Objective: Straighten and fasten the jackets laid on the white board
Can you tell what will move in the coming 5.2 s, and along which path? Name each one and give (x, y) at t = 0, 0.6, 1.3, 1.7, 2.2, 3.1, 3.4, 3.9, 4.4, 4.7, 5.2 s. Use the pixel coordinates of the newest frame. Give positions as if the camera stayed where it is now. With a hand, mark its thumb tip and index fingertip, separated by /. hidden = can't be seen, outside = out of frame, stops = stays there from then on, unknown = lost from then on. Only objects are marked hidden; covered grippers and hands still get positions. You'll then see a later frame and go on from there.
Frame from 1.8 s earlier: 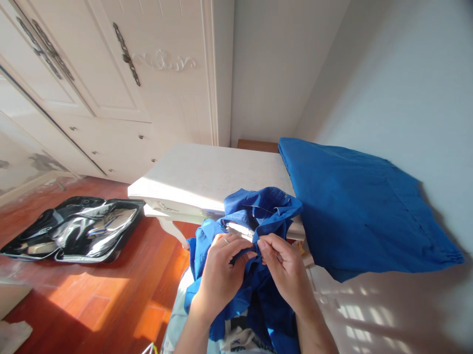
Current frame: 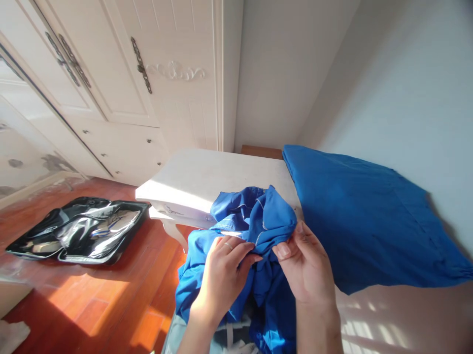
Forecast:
blue jacket with neon stripe: (251, 258) (254, 256) (256, 254) (258, 255) (258, 255) (261, 256) (258, 253) (258, 254) (260, 253) (257, 253) (254, 257)
left hand: (259, 254)/(256, 248) (243, 238)/(238, 237) (253, 246)/(251, 238) (262, 252)/(262, 242) (263, 255)/(264, 247) (257, 245)/(264, 249) (270, 256)/(265, 248) (260, 250)/(263, 252) (264, 250)/(261, 255) (270, 249)/(265, 251) (259, 241)/(260, 247)
right hand: (294, 224)/(290, 240) (280, 255)/(274, 255) (261, 253)/(258, 256) (266, 251)/(263, 255) (270, 248)/(266, 251) (271, 250)/(269, 257) (268, 250)/(266, 257) (268, 247)/(264, 250) (268, 248)/(263, 249) (269, 247)/(263, 248) (260, 251)/(255, 241)

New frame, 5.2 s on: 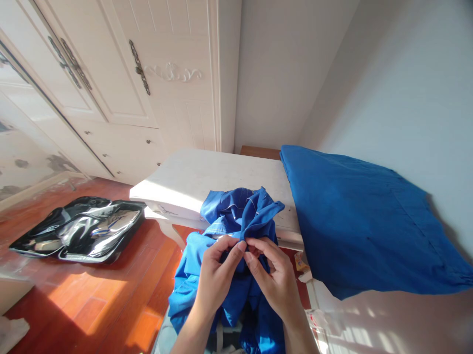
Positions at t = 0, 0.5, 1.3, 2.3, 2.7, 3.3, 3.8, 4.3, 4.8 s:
left hand: (246, 243)/(248, 250) (240, 242)/(234, 262) (194, 232)/(201, 240) (249, 264)/(241, 260) (252, 256)/(231, 271) (251, 258)/(246, 260) (249, 256)/(250, 265) (243, 249)/(245, 262) (254, 261)/(251, 246)
right hand: (248, 253)/(242, 243) (248, 254)/(238, 250) (284, 241)/(285, 238) (287, 238)/(291, 231) (245, 272)/(248, 253) (253, 251)/(249, 250) (252, 250)/(248, 254) (254, 254)/(253, 266) (256, 254)/(252, 262)

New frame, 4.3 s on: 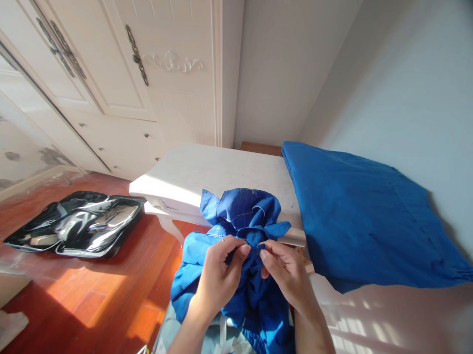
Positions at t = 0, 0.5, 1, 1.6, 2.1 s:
left hand: (250, 244)/(251, 257) (260, 256)/(256, 242) (250, 250)/(258, 246) (249, 250)/(251, 257) (251, 250)/(255, 252)
right hand: (260, 249)/(258, 262) (263, 249)/(258, 257) (262, 250)/(259, 260) (259, 247)/(252, 245) (260, 249)/(253, 245)

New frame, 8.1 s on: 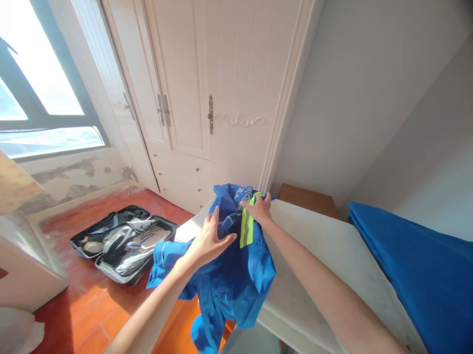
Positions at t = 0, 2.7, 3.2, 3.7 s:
blue jacket with neon stripe: (228, 261) (202, 242) (200, 259) (210, 264)
left hand: (234, 234)/(220, 210) (182, 291)/(180, 275) unknown

